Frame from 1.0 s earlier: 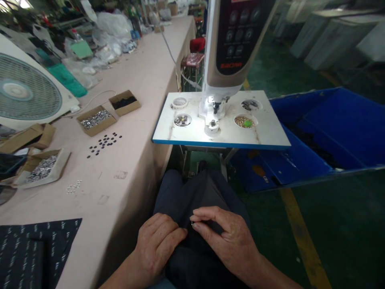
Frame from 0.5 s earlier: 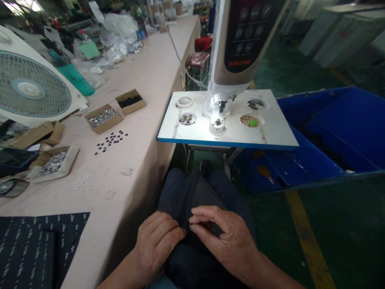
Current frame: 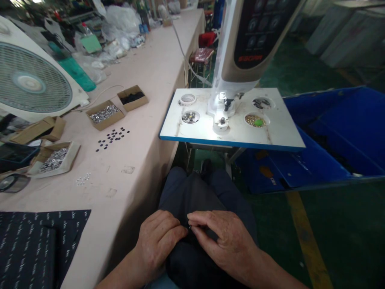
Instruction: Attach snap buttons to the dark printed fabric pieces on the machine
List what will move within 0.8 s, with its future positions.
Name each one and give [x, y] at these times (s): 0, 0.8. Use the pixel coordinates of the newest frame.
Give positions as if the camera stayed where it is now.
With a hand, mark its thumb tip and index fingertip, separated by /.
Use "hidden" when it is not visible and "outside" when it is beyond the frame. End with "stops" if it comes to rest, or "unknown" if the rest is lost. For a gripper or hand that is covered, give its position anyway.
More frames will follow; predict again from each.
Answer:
left hand: [179, 239]/[187, 234] [180, 225]/[184, 228]
right hand: [197, 227]/[188, 221] [202, 234]/[184, 214]

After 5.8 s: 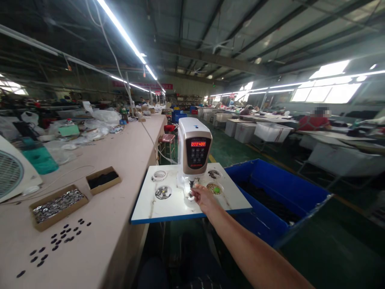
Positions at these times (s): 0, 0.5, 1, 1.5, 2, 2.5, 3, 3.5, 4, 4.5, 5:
dark printed fabric piece: hidden hidden hidden [206, 285] [206, 259] [197, 229] [195, 220] stops
right hand: [195, 183]/[194, 184] [194, 181]/[192, 184] [187, 233]/[184, 211] [199, 257]/[199, 255] [201, 230]/[206, 237] [194, 193]/[196, 197] [193, 187]/[194, 191] [192, 188]/[193, 191] stops

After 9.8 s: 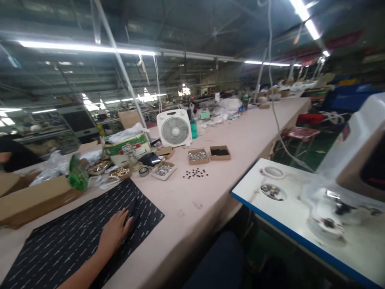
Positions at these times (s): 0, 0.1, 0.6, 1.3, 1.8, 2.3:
dark printed fabric piece: [84, 237] [84, 238] [160, 239] [220, 284] outside outside
left hand: [131, 219]/[129, 214] [127, 217]/[129, 213] outside/[225, 273] [247, 256]/[264, 214] [262, 257]/[252, 248] [233, 257]/[235, 260]

